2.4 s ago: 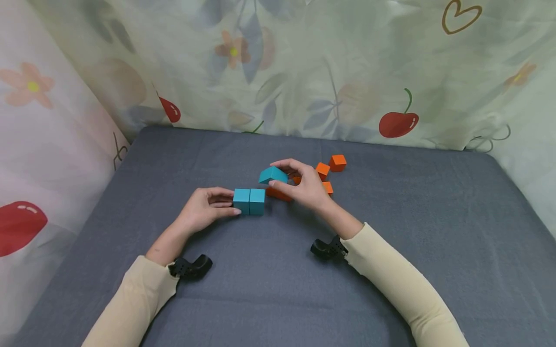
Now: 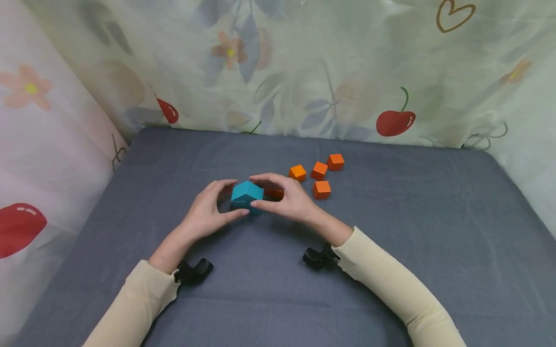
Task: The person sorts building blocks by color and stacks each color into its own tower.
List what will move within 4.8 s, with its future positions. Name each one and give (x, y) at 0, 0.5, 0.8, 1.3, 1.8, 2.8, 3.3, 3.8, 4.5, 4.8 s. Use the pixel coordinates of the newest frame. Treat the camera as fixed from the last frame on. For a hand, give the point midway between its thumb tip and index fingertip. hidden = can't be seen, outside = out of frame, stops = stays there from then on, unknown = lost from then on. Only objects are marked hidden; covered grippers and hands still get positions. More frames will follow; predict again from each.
orange cube: (322, 190) (322, 190) (322, 190) (322, 190) (322, 190) (322, 190) (325, 189) (325, 190) (341, 196) (348, 198)
left hand: (244, 195) (253, 187) (265, 185) (287, 182) (304, 183) (319, 185) (319, 187) (319, 186) (335, 193) (342, 195)
right hand: (253, 191) (274, 190) (290, 187) (310, 183) (323, 182) (328, 186) (326, 187) (327, 187) (343, 193) (350, 195)

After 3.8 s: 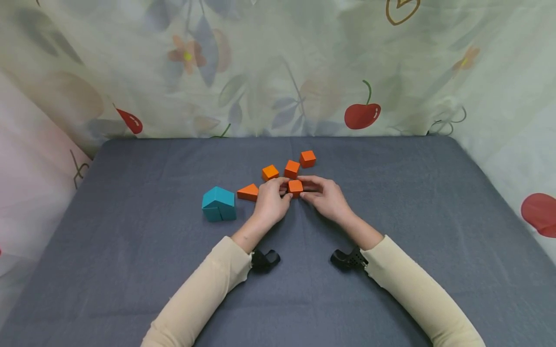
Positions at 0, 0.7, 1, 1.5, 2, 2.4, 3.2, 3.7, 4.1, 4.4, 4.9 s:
orange cube: (295, 188) (312, 193) (319, 194) stops
orange cube: (292, 169) (292, 169) (292, 169) (292, 169) (292, 169) (292, 169) (294, 170) (302, 176) (305, 179) (302, 182) (304, 194)
left hand: (291, 185) (307, 190) (314, 192) (316, 193) (310, 190) (301, 173) (298, 166) (301, 172) (303, 178) (302, 181) (302, 191)
right hand: (299, 185) (315, 189) (322, 191) stops

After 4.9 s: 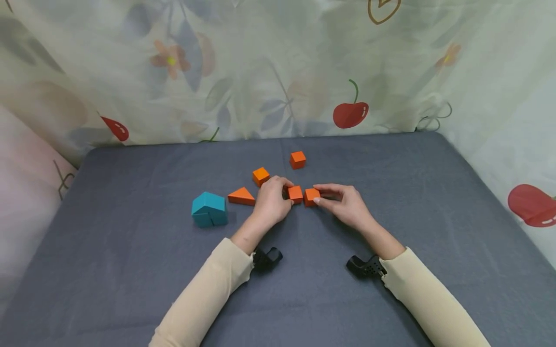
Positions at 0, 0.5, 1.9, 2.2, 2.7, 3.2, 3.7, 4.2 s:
light orange cube: (261, 176) (261, 176) (261, 176) (264, 177) (268, 177) (273, 178) (281, 179) (289, 178)
left hand: (293, 192) (297, 196) (291, 175) (282, 171) (271, 171) (272, 178) (282, 176) (292, 175)

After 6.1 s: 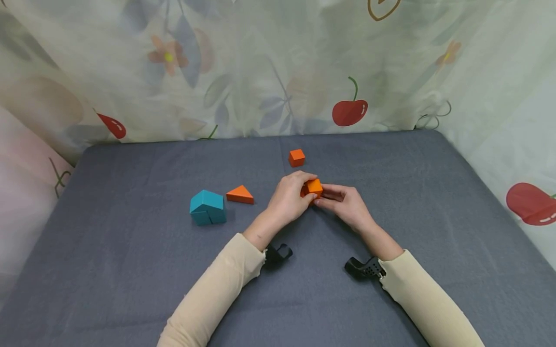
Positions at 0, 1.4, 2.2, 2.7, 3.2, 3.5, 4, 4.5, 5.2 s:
orange cube: (296, 157) (296, 157) (299, 157) (300, 164) (300, 166) (300, 167) (296, 172) (292, 179) (296, 187)
left hand: (316, 185) (306, 154) (301, 156) (302, 162) (301, 164) (301, 165) (298, 170) (293, 177) (298, 185)

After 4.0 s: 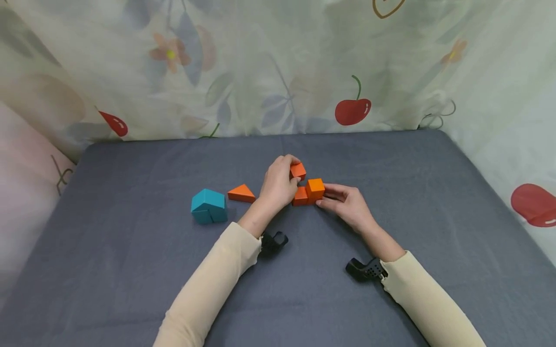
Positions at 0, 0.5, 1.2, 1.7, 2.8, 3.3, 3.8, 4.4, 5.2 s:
orange cube: (298, 172) (294, 178) (298, 187) (302, 189) stops
orange triangular block: (242, 194) (242, 194) (242, 194) (242, 194) (242, 194) (253, 196) (264, 198) (268, 191) (273, 178)
left hand: (300, 169) (295, 176) (300, 185) (304, 187) (283, 188) (268, 194) (262, 195) (269, 188) (281, 175)

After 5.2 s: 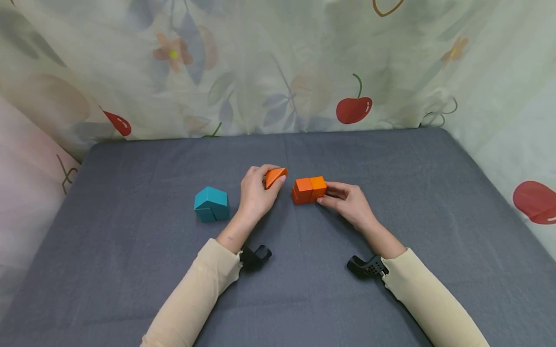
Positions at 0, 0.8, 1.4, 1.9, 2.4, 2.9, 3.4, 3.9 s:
orange triangular block: (275, 176) (277, 176) (277, 174) (278, 174) (278, 172) (281, 172) (287, 171) (300, 175)
left hand: (282, 174) (286, 170) (285, 168) (287, 169) (285, 169) (284, 171) (286, 172) (298, 174)

